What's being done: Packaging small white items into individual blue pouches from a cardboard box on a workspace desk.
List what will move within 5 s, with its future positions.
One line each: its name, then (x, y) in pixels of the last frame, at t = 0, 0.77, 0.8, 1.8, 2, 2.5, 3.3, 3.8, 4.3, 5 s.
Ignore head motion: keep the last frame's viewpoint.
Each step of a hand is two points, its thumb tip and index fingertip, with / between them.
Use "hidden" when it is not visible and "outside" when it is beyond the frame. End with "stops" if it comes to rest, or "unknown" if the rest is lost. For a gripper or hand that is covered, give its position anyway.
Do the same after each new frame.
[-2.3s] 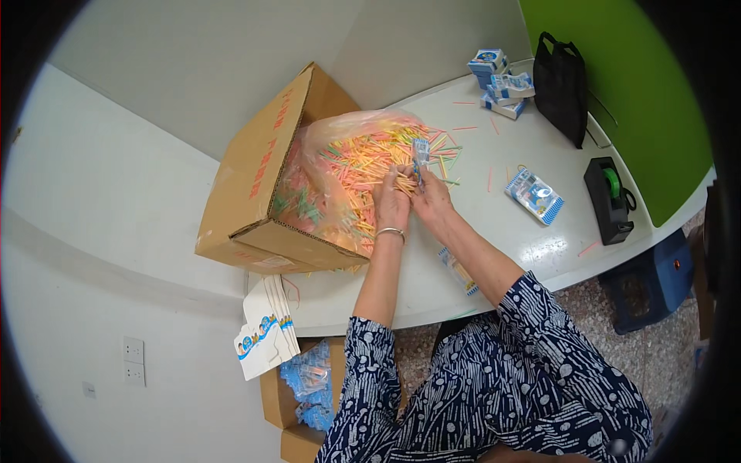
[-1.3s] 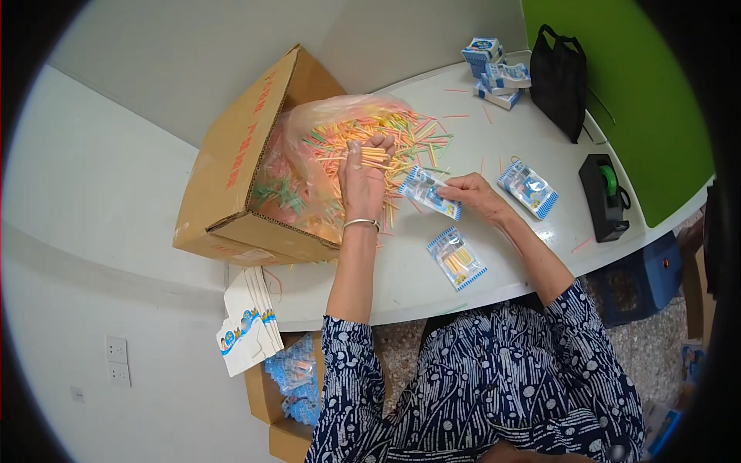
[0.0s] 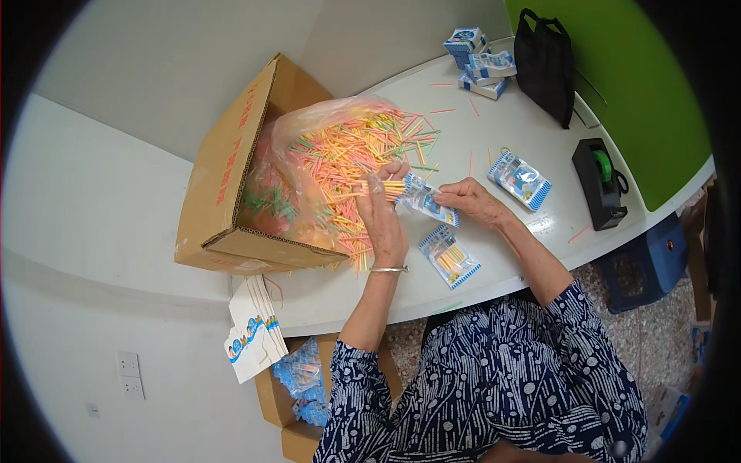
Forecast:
blue and clear pouch: (426, 200) (425, 207) (425, 206) (423, 199) (424, 202) (430, 206) (446, 252) stops
blue and clear pouch: (519, 179) (519, 179) (519, 179) (519, 179) (519, 179) (519, 179) (512, 176) (514, 177) (460, 193) (450, 200)
bunch of colorful candy straws: (380, 189) (375, 191) (376, 191) (427, 204) (428, 209) (436, 212) (445, 255) stops
left hand: (373, 176)/(394, 166) (362, 179)/(372, 170) (364, 180)/(374, 170) (396, 177)/(405, 171) (410, 187)/(406, 169) (425, 195)/(421, 177) (434, 244)/(432, 219) (457, 204)/(447, 184) (448, 187)/(449, 184) (437, 188)/(434, 185)
right hand: (436, 199)/(436, 211) (437, 206)/(433, 216) (437, 205)/(433, 216) (433, 195)/(424, 203) (430, 202)/(421, 202) (430, 215)/(425, 218) (496, 170)/(509, 157) (516, 169)/(518, 163) (467, 190)/(468, 171) (456, 198)/(471, 204)

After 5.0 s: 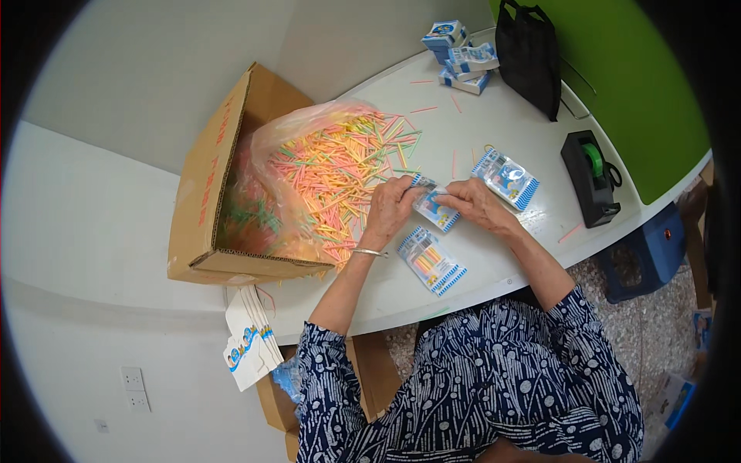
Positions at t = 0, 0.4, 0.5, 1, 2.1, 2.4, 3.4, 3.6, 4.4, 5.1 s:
blue and clear pouch: (433, 204) (435, 201) (434, 201) (431, 200) (442, 170) (443, 170) (423, 148) (417, 144) (426, 192) (431, 200)
bunch of colorful candy straws: hidden hidden hidden hidden hidden hidden (397, 169) (396, 170) (369, 160) (425, 197)
left hand: (420, 192)/(417, 188) (416, 189)/(417, 184) (415, 188)/(418, 184) (418, 149)/(396, 127) (387, 188)/(390, 165) (386, 168)/(388, 163) (395, 155)/(396, 152) (395, 158)/(395, 154) (339, 141)/(356, 139) (403, 171)/(414, 163)
right hand: (440, 200)/(457, 206) (442, 193)/(452, 202) (441, 195)/(455, 204) (441, 197)/(456, 202) (451, 172)/(458, 187) (452, 172)/(459, 188) (422, 149)/(414, 153) (417, 151)/(409, 156) (439, 192)/(435, 198) (443, 197)/(443, 205)

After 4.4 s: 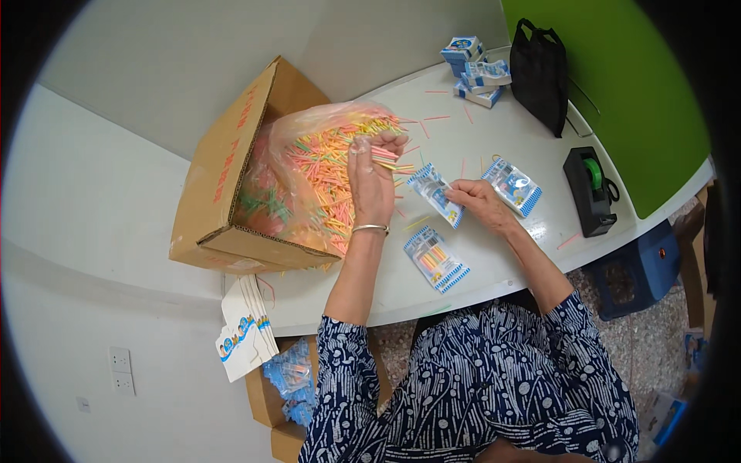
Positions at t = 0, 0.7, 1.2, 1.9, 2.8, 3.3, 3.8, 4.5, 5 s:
blue and clear pouch: (437, 193) (440, 202) (458, 171) (459, 170) (435, 192) (437, 196) (436, 198) (431, 191) (428, 191)
bunch of colorful candy straws: (386, 159) (435, 198) (458, 169) (459, 171) (440, 199) (442, 203) (440, 206) (436, 203) (432, 200)
few colorful candy straws: hidden hidden hidden hidden (406, 153) (415, 168) (420, 174) (431, 196) (430, 197)
left hand: (359, 138)/(375, 138) (418, 171)/(427, 165) (416, 227)/(418, 221) (415, 173)/(413, 175) (401, 148)/(405, 152) (413, 168)/(419, 170) (409, 169)/(415, 168) (424, 188)/(409, 162) (417, 181)/(408, 156)
right hand: (448, 195)/(443, 201) (451, 200)/(451, 208) (471, 172)/(465, 177) (471, 171)/(464, 172) (451, 192)/(447, 196) (451, 193)/(443, 194) (449, 192)/(441, 186) (438, 196)/(434, 200) (432, 201)/(426, 204)

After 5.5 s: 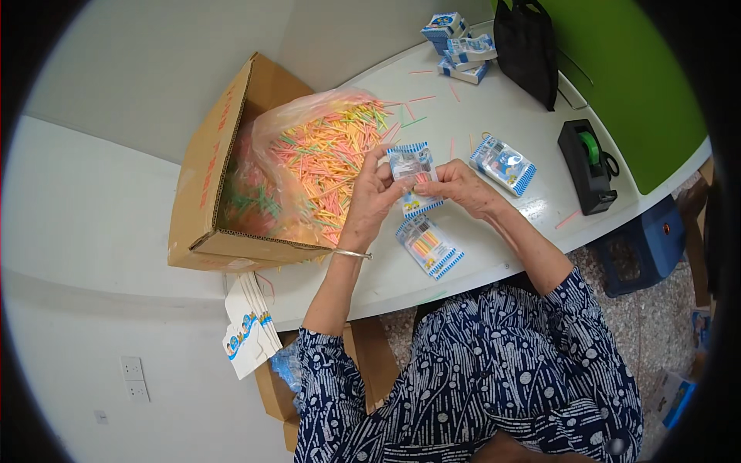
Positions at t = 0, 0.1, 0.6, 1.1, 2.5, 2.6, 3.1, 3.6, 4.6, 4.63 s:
blue and clear pouch: (415, 179) (413, 182) (411, 185) (421, 234) stops
blue and clear pouch: (502, 164) (502, 164) (502, 164) (502, 164) (469, 180) (470, 178) (477, 188) (486, 195) (462, 285) (463, 287)
bunch of colorful candy straws: (418, 188) (416, 190) (414, 195) (423, 238) (425, 240) (425, 240) (425, 240) (425, 240) hidden hidden
few colorful candy straws: (418, 185) (416, 187) (414, 192) (423, 238) (425, 240) (425, 240) (425, 240) (425, 240) hidden hidden
left hand: (410, 181)/(394, 147) (411, 183)/(398, 149) (413, 187)/(395, 150) (421, 226)/(406, 199) (394, 285)/(389, 277) (441, 318)/(441, 314) (447, 317)/(450, 307) (443, 316)/(444, 307) (442, 266)/(439, 256) (442, 266)/(439, 255)
right hand: (418, 191)/(419, 195) (420, 195)/(419, 197) (420, 199)/(414, 195) (471, 167)/(479, 153) (482, 174)/(482, 167) (486, 170)/(488, 165) (500, 186)/(497, 173) (510, 195)/(503, 182) (481, 269)/(483, 256) (480, 270)/(482, 257)

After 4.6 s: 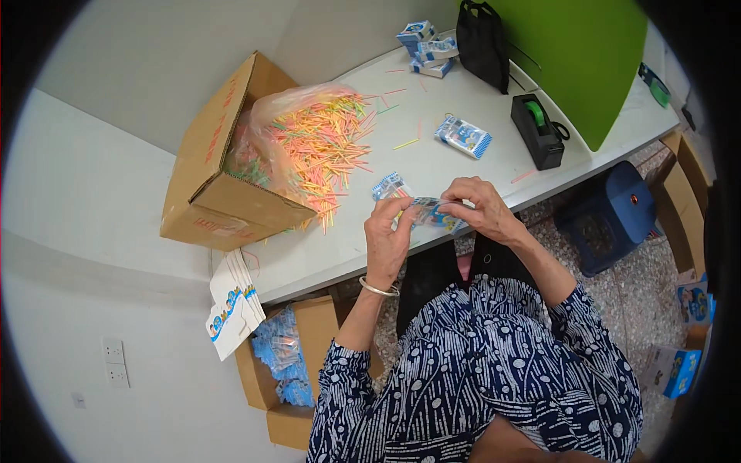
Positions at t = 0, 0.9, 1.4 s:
blue and clear pouch: (432, 212) (414, 186) (418, 190)
left hand: (414, 209)/(411, 202) (360, 174)/(355, 160) (351, 168)/(361, 149)
right hand: (448, 208)/(449, 200) (420, 176)/(431, 184) (429, 179)/(437, 185)

